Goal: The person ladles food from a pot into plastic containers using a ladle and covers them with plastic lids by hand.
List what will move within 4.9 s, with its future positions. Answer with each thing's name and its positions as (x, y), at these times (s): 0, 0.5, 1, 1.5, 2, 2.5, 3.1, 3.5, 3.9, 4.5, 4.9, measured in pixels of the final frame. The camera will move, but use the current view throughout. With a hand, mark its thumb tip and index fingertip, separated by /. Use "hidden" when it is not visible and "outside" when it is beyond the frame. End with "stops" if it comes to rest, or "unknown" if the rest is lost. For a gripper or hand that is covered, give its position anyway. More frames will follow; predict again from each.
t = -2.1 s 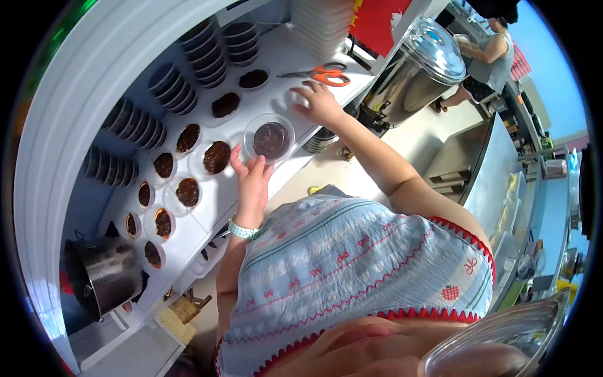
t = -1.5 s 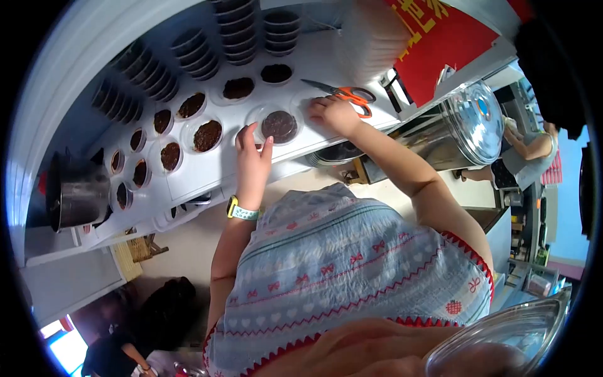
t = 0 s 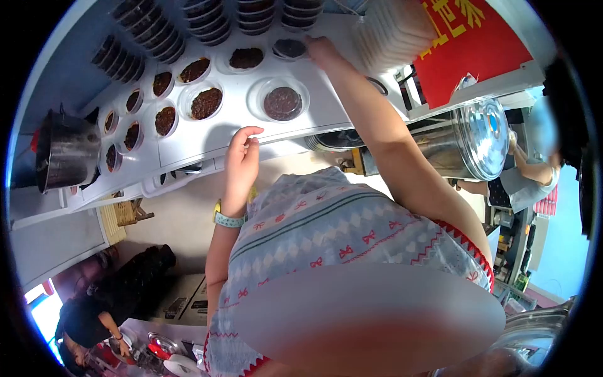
clear plastic tub of dark sauce: (281, 102) (281, 102) (281, 102) (281, 102) (281, 102) (281, 102) (281, 102) (281, 102) (314, 102) (323, 102) (194, 91)
clear plastic tub of dark sauce: (289, 49) (315, 56) (358, 99) (364, 116) (367, 123) (362, 123) (367, 135) (354, 125) (324, 99) (329, 101) (185, 90)
clear round plastic lid: (289, 46) (315, 54) (362, 97) (365, 113) (367, 120) (362, 121) (366, 133) (354, 124) (323, 96) (330, 98) (183, 88)
left hand: (256, 141)/(261, 131) (268, 120)/(273, 110) (348, 93)/(336, 75) (348, 102)/(342, 87) (351, 113)/(341, 93) (343, 115)/(341, 96) (357, 130)/(351, 119) (355, 138)/(345, 114) (308, 101)/(295, 91) (313, 103)/(302, 94) (169, 113)/(171, 100)
right hand: (303, 35)/(306, 48) (324, 62)/(327, 54) (380, 89)/(372, 95) (388, 100)/(369, 97) (390, 95)/(365, 95) (387, 99)/(366, 94) (382, 104)/(359, 108) (376, 101)/(354, 98) (346, 82)/(336, 77) (355, 104)/(345, 94) (347, 92)/(319, 87)

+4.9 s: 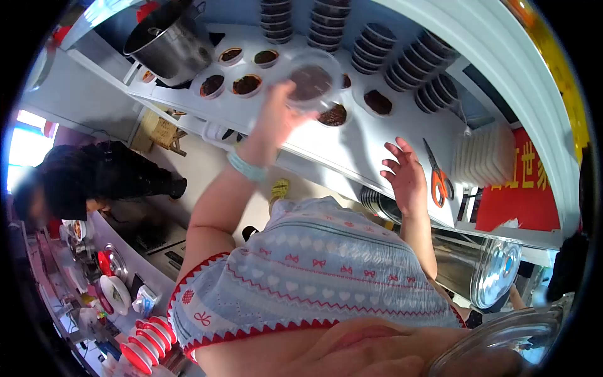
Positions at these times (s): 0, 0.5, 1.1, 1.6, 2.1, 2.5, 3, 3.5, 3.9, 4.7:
clear plastic tub of dark sauce: (309, 85) (238, 25) hidden hidden hidden hidden hidden hidden hidden hidden
clear plastic tub of dark sauce: (310, 80) (232, 17) hidden hidden hidden hidden hidden hidden hidden hidden
left hand: (292, 85)/(295, 79) (232, 9)/(235, 14) (242, 3)/(245, 8) (207, 10)/outside (311, 233)/(314, 248) (384, 300)/(381, 302) (362, 357)/(358, 359) (331, 376)/outside outside (252, 371)/(250, 372)
right hand: (413, 155)/(397, 142) (380, 144)/(373, 133) (375, 167)/(372, 154) (376, 175)/(371, 161) (361, 280)/(359, 274) (305, 367)/(306, 374) (246, 372)/outside (231, 367)/(231, 361) (224, 367)/(230, 365) (217, 365)/(222, 363)

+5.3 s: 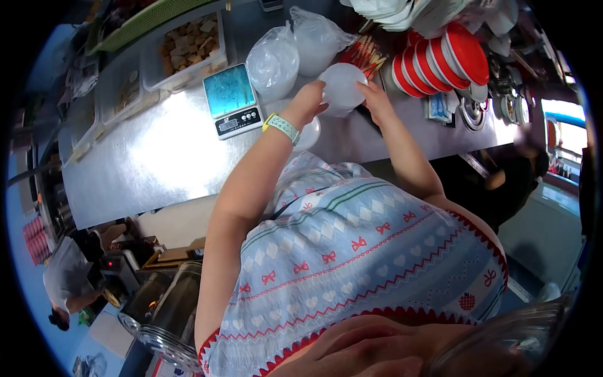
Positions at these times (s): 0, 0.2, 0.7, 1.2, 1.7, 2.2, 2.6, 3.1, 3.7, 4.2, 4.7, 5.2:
stack of translucent plastic lids: (341, 89) (341, 89) (345, 84) (346, 86) (321, 94) (266, 314) (367, 355) (395, 353) (392, 352) (391, 350) (392, 349) (390, 354)
clear round plastic lid: hidden hidden hidden hidden hidden hidden hidden hidden (356, 375) (354, 375) (350, 373) outside
left hand: (323, 83)/(329, 85) (311, 77)/(324, 84) (343, 81)/(338, 76) (348, 78)/(339, 71) (280, 103)/(307, 82) (276, 341)/(254, 317) (378, 363)/(360, 363) (409, 354)/(385, 356) (414, 354)/(389, 363) (413, 351)/(389, 361) (414, 352)/(389, 358) (411, 357)/(386, 363)
right hand: (357, 83)/(352, 81) (357, 82)/(351, 79) (364, 77)/(358, 75) (360, 76)/(358, 69) (343, 76)/(330, 73) (259, 298)/(234, 304) (374, 347)/(354, 370) (395, 363)/(388, 372) (360, 367)/(359, 376) (357, 368)/(354, 376) (356, 368)/(355, 373) (364, 375)/outside

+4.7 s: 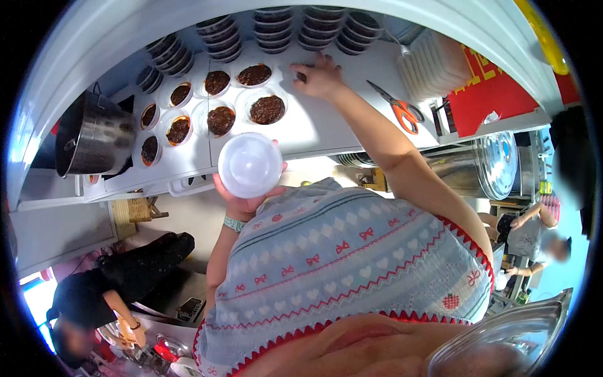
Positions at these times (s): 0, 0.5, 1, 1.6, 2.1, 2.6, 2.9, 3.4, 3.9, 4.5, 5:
stack of translucent plastic lids: (250, 165) (259, 167) (268, 167) (225, 171) (230, 170) (237, 165) (253, 166) (247, 170) (220, 184) (224, 176) (222, 175)
clear plastic tub of dark sauce: (306, 75) (327, 74) stops
clear plastic tub of dark sauce: (266, 109) (266, 109) (266, 109) (261, 110) (291, 115) (315, 113) (331, 115) stops
clear plastic tub of dark sauce: (253, 75) (253, 75) (253, 75) (253, 75) (253, 75) (253, 75) (253, 75) (253, 75) (246, 74) (261, 80) (251, 92)
clear round plastic lid: (305, 73) (327, 71) stops
clear round plastic lid: hidden hidden hidden (260, 107) (291, 110) (314, 110) (329, 110) stops
clear round plastic lid: hidden hidden hidden hidden hidden hidden hidden hidden (240, 73) (256, 78) (247, 89)
left hand: (208, 168)/(252, 140) (217, 168)/(262, 140) (235, 164)/(272, 144) (193, 181)/(226, 146) (198, 176)/(234, 144) (203, 169)/(240, 139) (217, 166)/(256, 142) (218, 171)/(249, 146) (188, 189)/(223, 158) (195, 177)/(228, 152) (198, 179)/(226, 155)
right hand: (296, 84)/(294, 66) (299, 101)/(303, 67) (276, 196)/(255, 151) (247, 128)/(246, 97) (277, 133)/(276, 101) (303, 128)/(299, 103) (287, 158)/(287, 111) (261, 193)/(237, 151) (240, 87)/(237, 61) (254, 92)/(253, 70) (234, 189)/(204, 153)

